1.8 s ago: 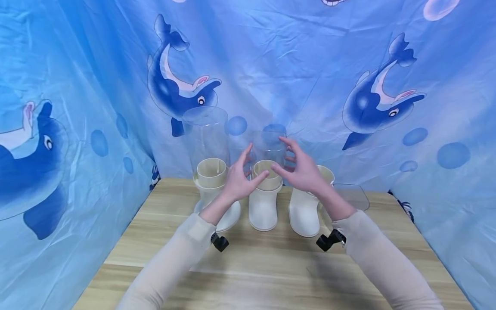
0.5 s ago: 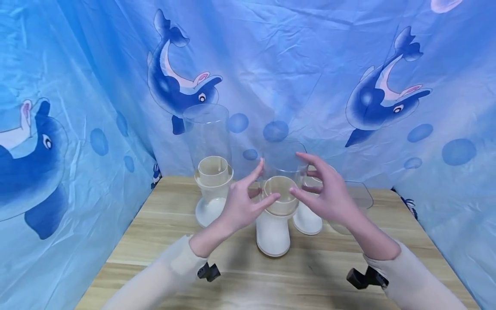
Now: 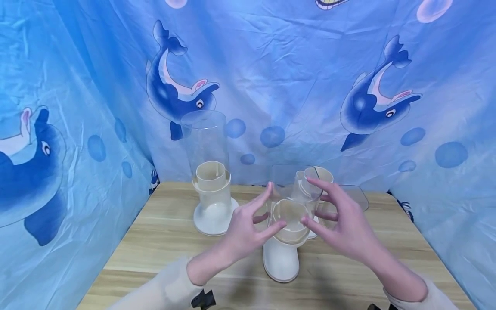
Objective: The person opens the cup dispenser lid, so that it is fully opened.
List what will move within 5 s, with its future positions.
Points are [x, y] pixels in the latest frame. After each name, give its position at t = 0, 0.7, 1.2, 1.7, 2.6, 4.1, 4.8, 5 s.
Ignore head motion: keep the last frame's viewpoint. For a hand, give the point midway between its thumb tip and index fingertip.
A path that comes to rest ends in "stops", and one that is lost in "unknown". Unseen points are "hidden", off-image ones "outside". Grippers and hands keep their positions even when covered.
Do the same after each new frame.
cream cup dispenser base with D-shaped foot: [285, 242] [287, 248] [287, 249] [287, 251] [290, 252] [292, 253] stops
clear D-shaped dispenser lid: [294, 196] [295, 202] [295, 202] [296, 205] [298, 205] stops
left hand: [275, 203] [274, 211] [270, 188] [267, 195] [273, 202] [276, 215] stops
right hand: [302, 201] [304, 208] [306, 205] [310, 206] [315, 208] [324, 198] [325, 195] [321, 195]

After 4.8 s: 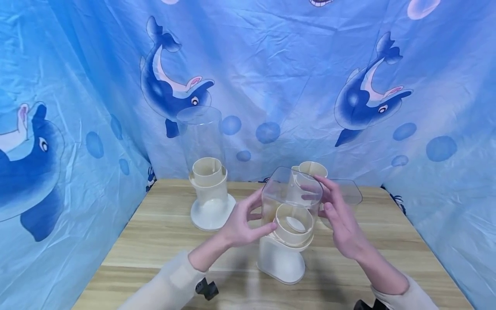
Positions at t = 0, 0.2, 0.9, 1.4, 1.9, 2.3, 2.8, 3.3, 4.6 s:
left hand: [270, 205] [271, 208] [270, 207] [268, 207] [272, 207] [272, 214] [276, 230] [277, 231] [280, 228]
right hand: [317, 189] [314, 189] [313, 204] [308, 219] [310, 220] [314, 214] [290, 195] [291, 201] [296, 207]

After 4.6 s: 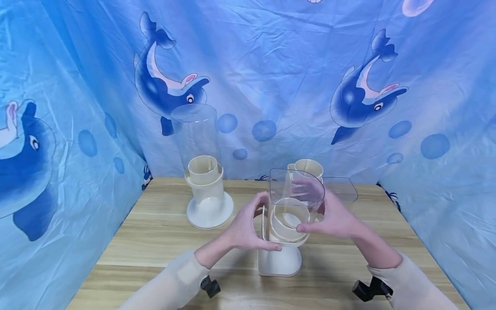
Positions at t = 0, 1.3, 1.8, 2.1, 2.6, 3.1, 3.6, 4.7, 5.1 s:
right hand: [291, 205] [289, 200] [289, 201] [289, 203] [290, 202] [291, 200] [291, 201] [289, 196] [281, 193]

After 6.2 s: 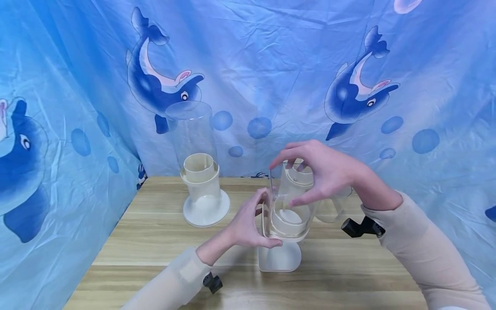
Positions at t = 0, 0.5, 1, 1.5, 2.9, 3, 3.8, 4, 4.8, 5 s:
clear D-shaped dispenser lid: [295, 192] [302, 186] [322, 168] [353, 164] [378, 166] [378, 166] [372, 176] [370, 178] [366, 186] [366, 188]
left hand: [275, 222] [276, 220] [281, 215] [291, 211] stops
right hand: [275, 188] [286, 172] [327, 144] [359, 134] [388, 133] [388, 134] [384, 145] [382, 149] [374, 162] [372, 164]

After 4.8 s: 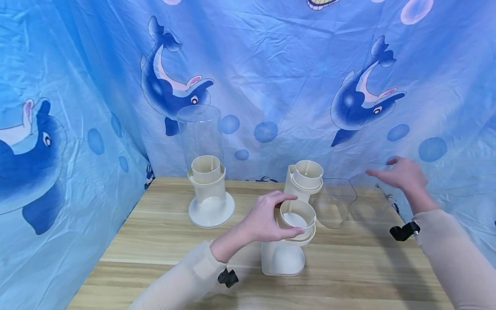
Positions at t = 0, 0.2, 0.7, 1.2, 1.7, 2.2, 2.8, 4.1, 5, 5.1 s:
cream cup dispenser base with D-shaped foot: [289, 239] [290, 240] [289, 241] [288, 240] [289, 240] [290, 240] [289, 240] [277, 239] [271, 234] [270, 232]
clear D-shaped dispenser lid: [371, 192] [371, 194] [369, 197] [367, 198] stops
left hand: [297, 216] [296, 216] [297, 217] [296, 216] [296, 217] [297, 216] [295, 216] [285, 214] [279, 209] [277, 208]
right hand: [379, 168] [377, 170] [373, 175] [369, 179] [368, 181] [367, 183] [367, 182] [366, 193] stops

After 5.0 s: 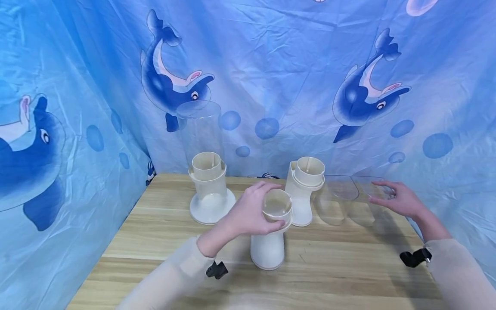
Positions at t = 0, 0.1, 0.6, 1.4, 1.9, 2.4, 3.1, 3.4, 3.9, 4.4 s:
cream cup dispenser base with D-shaped foot: [271, 232] [270, 229] [270, 228] [262, 192] [262, 189] stops
left hand: [279, 206] [277, 205] [279, 204] [267, 167] [265, 163] [261, 150] [169, 131] [180, 145] [184, 143] [189, 146]
right hand: [369, 191] [369, 191] [369, 190] [368, 190] [365, 190] [368, 183] [319, 140] [255, 134] [214, 135] [217, 138]

